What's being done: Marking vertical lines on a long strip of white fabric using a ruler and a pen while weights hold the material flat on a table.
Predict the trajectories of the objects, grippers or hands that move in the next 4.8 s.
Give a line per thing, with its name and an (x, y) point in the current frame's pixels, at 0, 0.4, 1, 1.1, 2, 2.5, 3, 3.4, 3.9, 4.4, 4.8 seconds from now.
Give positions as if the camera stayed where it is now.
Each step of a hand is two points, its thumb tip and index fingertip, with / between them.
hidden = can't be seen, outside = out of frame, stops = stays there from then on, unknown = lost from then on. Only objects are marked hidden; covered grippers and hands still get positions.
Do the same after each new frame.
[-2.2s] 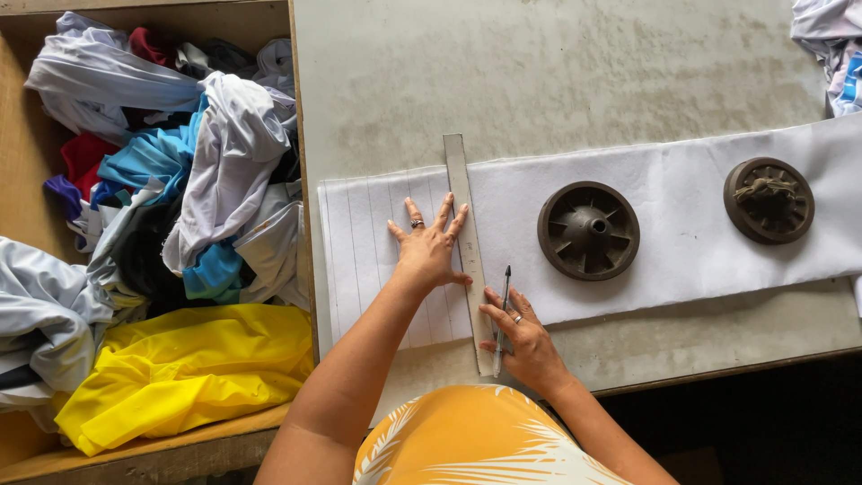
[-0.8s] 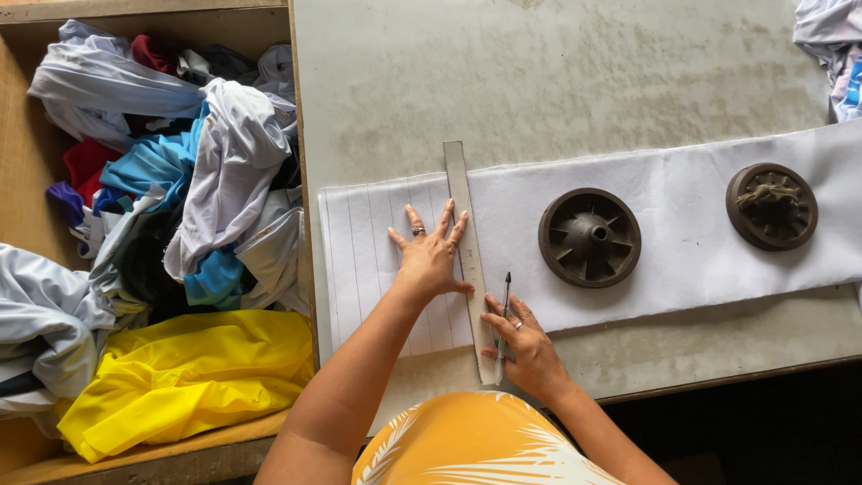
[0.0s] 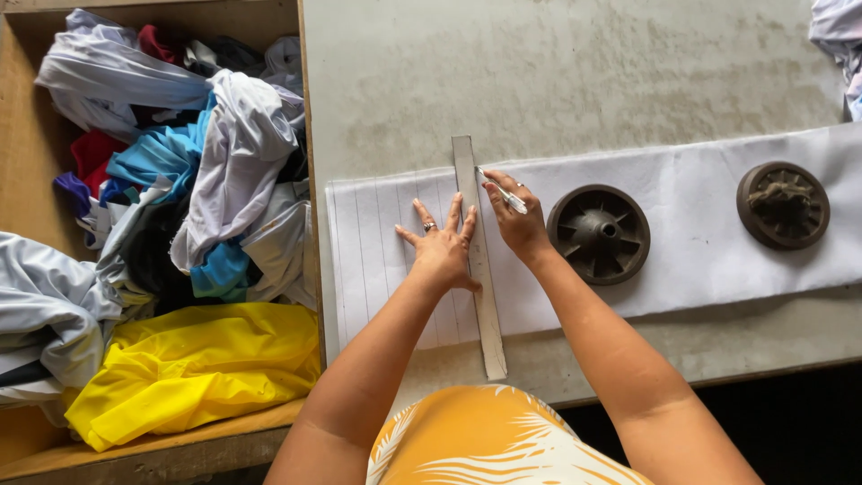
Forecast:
long grey ruler: (480, 257) (479, 257) (488, 260) (494, 259) stops
ballpoint pen: (504, 193) (553, 370) (517, 326) (526, 327) (535, 328) stops
left hand: (477, 296)/(470, 211) (486, 292)/(474, 207) (495, 294)/(486, 208) (500, 293)/(491, 209) unknown
right hand: (488, 186)/(484, 173) (520, 365)/(521, 366) (501, 350)/(499, 315) (508, 349)/(506, 315) (518, 348)/(515, 314) (517, 349)/(515, 314) (516, 349)/(515, 314) (507, 354)/(509, 315) (510, 353)/(509, 316) (511, 353)/(510, 315) (517, 349)/(513, 315)

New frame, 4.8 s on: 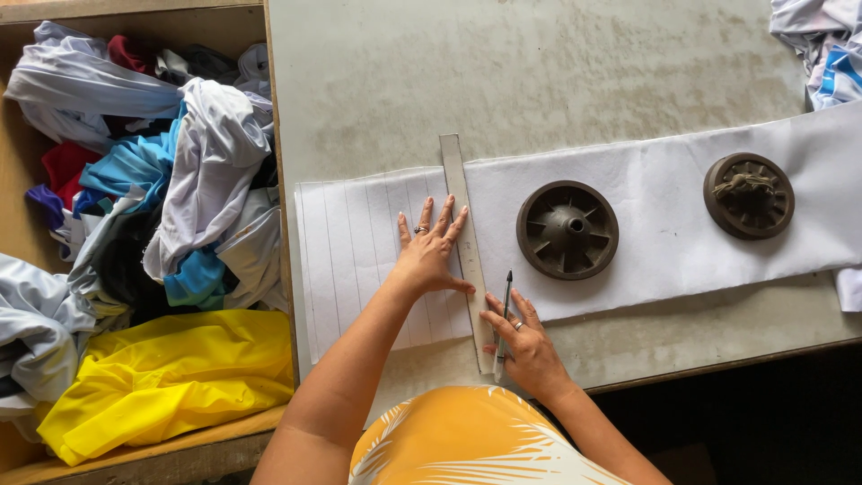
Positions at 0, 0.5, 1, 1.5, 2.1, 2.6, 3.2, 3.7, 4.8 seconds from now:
ballpoint pen: (504, 325) (503, 324) (504, 322) (504, 323) (509, 232) (491, 202) (589, 243) (589, 217) (432, 207)
dark round finned weight with hollow hub: (567, 230) (567, 230) (567, 230) (567, 230) (567, 230) (567, 230) (562, 231) (568, 219) (348, 230)
left hand: (476, 295)/(464, 208) (476, 295)/(463, 208) (479, 298)/(464, 207) (479, 298)/(463, 207) (475, 298)/(465, 208) (477, 299)/(462, 211) (472, 303)/(462, 215) (470, 303)/(462, 216) (486, 301)/(466, 248)
right hand: (489, 346)/(483, 312) (489, 345)/(483, 313) (482, 350)/(480, 312) (482, 351)/(480, 312) (498, 228)/(493, 203) (474, 194)/(470, 181) (564, 248)/(571, 230) (567, 215)/(576, 214) (406, 217)/(383, 189)

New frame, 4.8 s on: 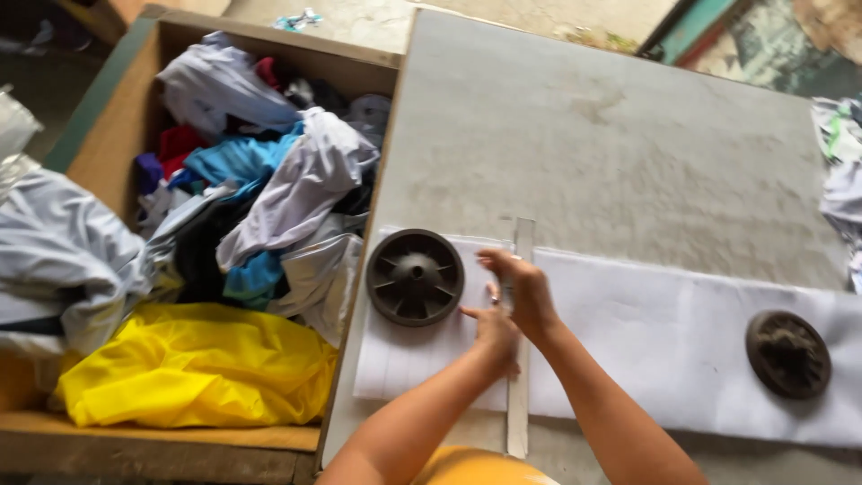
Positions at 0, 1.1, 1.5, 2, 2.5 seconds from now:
long grey ruler: (520, 345) (554, 333) (542, 333) stops
ballpoint pen: (509, 280) (551, 353) (561, 371) stops
left hand: (524, 381)/(513, 323) (521, 331)/(536, 303) (544, 334)/(538, 297) (539, 330)/(537, 288) (540, 329)/(537, 288)
right hand: (481, 282)/(471, 252) (532, 372)/(527, 344) (527, 395)/(540, 356) (529, 389)/(536, 353) (533, 388)/(538, 355)

